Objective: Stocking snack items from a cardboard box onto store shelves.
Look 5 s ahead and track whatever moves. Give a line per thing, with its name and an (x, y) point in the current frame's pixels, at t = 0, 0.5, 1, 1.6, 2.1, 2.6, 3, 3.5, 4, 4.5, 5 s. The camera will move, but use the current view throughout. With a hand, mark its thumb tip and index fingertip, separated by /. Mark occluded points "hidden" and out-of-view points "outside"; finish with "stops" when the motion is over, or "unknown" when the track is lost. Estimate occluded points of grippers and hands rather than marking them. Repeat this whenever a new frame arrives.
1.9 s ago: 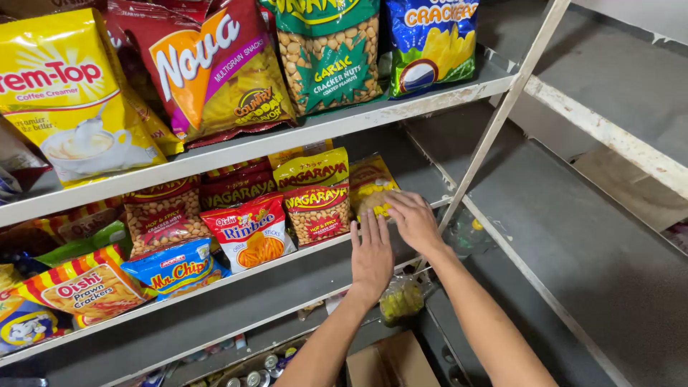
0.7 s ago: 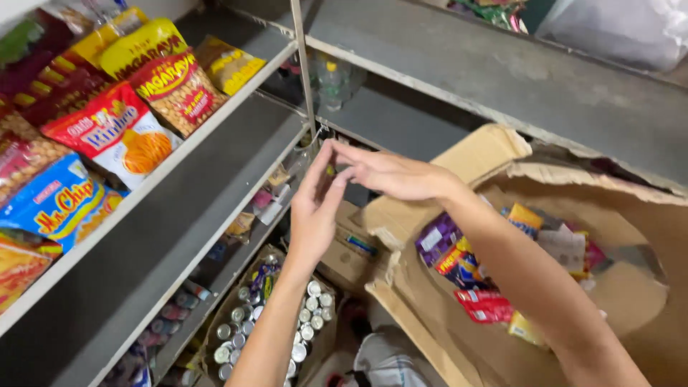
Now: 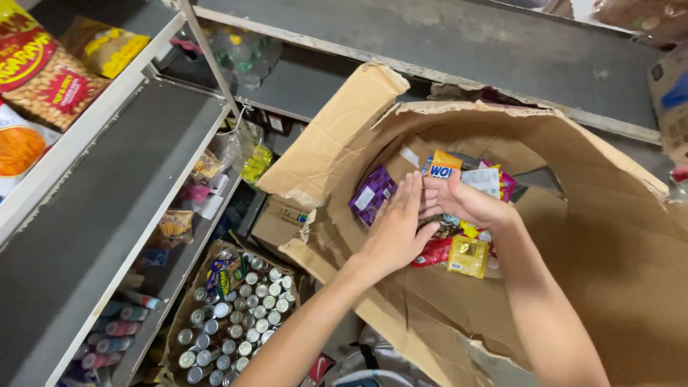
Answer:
red Wow Pasta spaghetti pack: (433, 253) (433, 253) (433, 253) (433, 253) (433, 253) (420, 245) (439, 199) (434, 197) (371, 243) (219, 236) (164, 246)
left hand: (436, 227)/(416, 173) (429, 195)/(416, 181) (392, 184)/(385, 176) (378, 202)/(379, 190) (382, 208)/(379, 194) (379, 211)/(380, 202) (422, 184)/(418, 203) (423, 210)/(421, 204) (353, 245)/(347, 217) (265, 296)/(253, 262) (217, 274)/(211, 254)
right hand: (457, 174)/(405, 186) (470, 175)/(443, 184) (412, 205)/(406, 211) (427, 238)/(412, 226) (422, 237)/(412, 224) (419, 243)/(414, 238) (456, 159)/(453, 173) (470, 145)/(447, 155) (380, 248)/(349, 211) (257, 254)/(244, 219) (195, 251)/(185, 235)

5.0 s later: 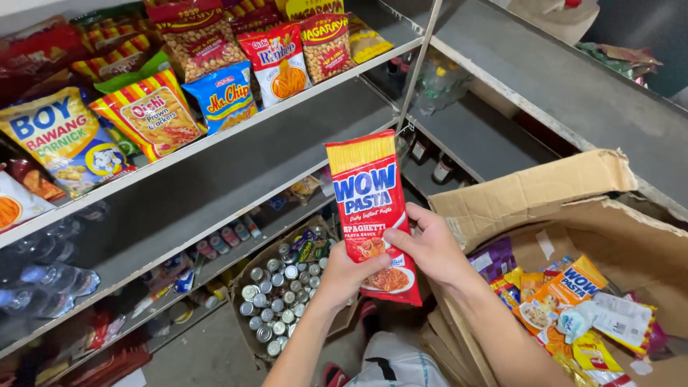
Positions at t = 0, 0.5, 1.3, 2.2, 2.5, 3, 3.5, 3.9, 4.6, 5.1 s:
red Wow Pasta spaghetti pack: (372, 215) (387, 112) (408, 45) (397, 33) (383, 23) stops
left hand: (387, 259)/(385, 240) (409, 139)/(405, 125) (433, 73)/(414, 48) (394, 73)/(392, 44) (392, 73)/(391, 46) (395, 79)/(395, 44) (419, 109)/(414, 84) (461, 202)/(465, 178) (647, 365)/(649, 352) (641, 297)/(660, 324)
right hand: (387, 232)/(382, 215) (410, 113)/(406, 111) (442, 56)/(436, 55) (428, 47)/(428, 37) (425, 58)/(419, 38) (425, 75)/(416, 40) (430, 70)/(422, 46) (510, 232)/(505, 212) outside outside

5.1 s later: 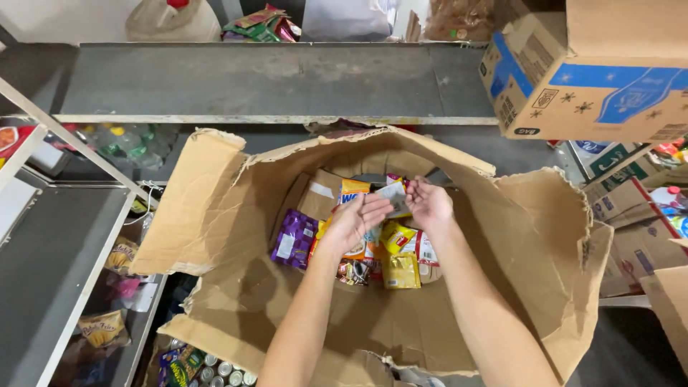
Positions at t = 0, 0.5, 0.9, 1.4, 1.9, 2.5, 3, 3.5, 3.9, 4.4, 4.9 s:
red Nagaraya cracker nuts bag: (425, 247) (425, 247) (425, 247) (410, 245) (317, 227) (147, 270) (67, 312) (10, 254) outside (2, 141) outside
left hand: (358, 191)/(382, 196) (359, 219)/(367, 239) (345, 240)/(350, 260) (363, 227)/(367, 249) (300, 211)/(313, 210) (86, 294)/(83, 301) outside/(11, 325) outside outside outside outside
right hand: (427, 179)/(418, 177) (440, 213)/(443, 213) (425, 239)/(432, 220) (423, 242)/(404, 232) (322, 219)/(300, 197) (146, 279)/(142, 258) (33, 291)/(40, 279) outside outside outside/(3, 133) outside

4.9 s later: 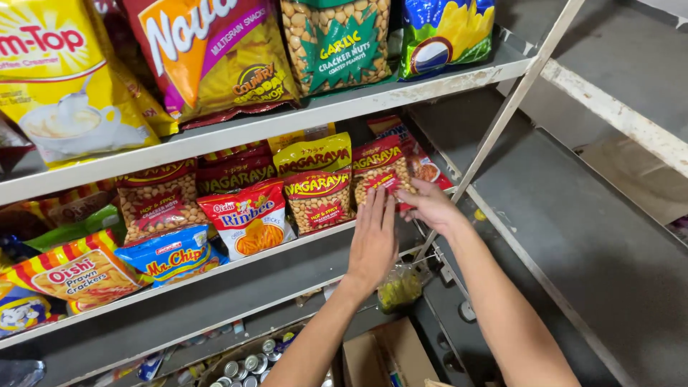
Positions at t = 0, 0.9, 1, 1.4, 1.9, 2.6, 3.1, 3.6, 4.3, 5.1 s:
left hand: (392, 231)/(388, 195) (360, 285)/(371, 261) (347, 302)/(355, 277) (299, 342)/(302, 314) outside/(185, 371) outside outside outside outside outside
right hand: (400, 189)/(397, 184) (388, 192)/(403, 172) (386, 201)/(401, 184) (374, 233)/(392, 220) (337, 322)/(346, 304) outside outside outside outside outside

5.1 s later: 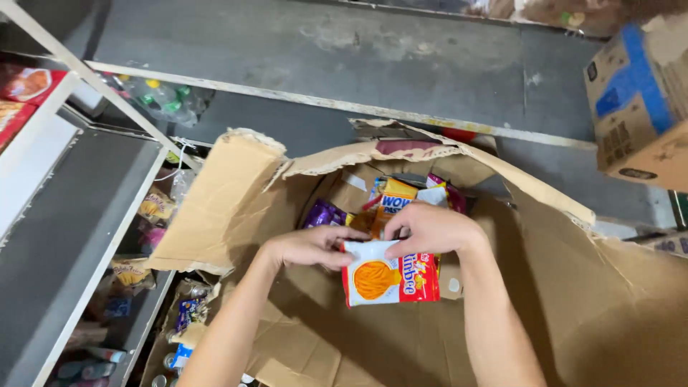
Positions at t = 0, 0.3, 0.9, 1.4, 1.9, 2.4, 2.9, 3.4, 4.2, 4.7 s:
red and white Rinbee cheese sticks bag: (391, 273) (297, 293) (59, 341) outside outside (24, 65) outside (1, 67) outside outside
left hand: (351, 266)/(366, 242) (280, 292)/(294, 269) (35, 380)/(50, 340) outside/(20, 366) outside (41, 152)/outside (69, 152)/(21, 120) (77, 151)/(24, 120) (80, 158)/(20, 120) (74, 158)/(17, 123)
right hand: (392, 259)/(391, 245) (300, 265)/(293, 248) (120, 299)/(121, 277) (30, 317)/(38, 309) outside (59, 60)/(73, 54) (21, 96)/(13, 73) (20, 109)/(0, 88) (26, 104)/(22, 74) (41, 104)/(35, 78)

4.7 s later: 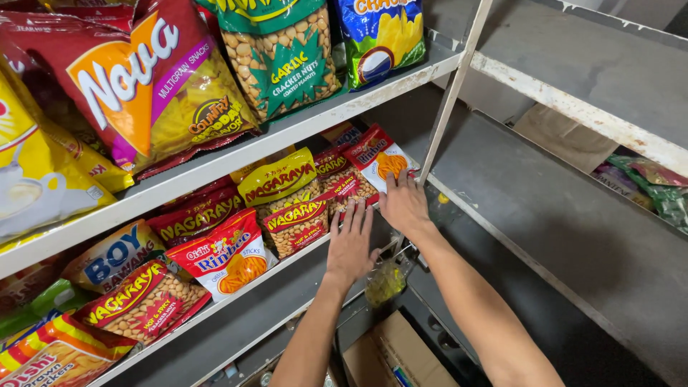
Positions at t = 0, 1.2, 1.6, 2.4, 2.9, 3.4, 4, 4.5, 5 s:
red and white Rinbee cheese sticks bag: (381, 159) (366, 167) stops
left hand: (378, 253)/(367, 207) outside outside outside outside outside outside outside outside
right hand: (383, 194)/(393, 173) outside outside outside outside outside outside outside outside

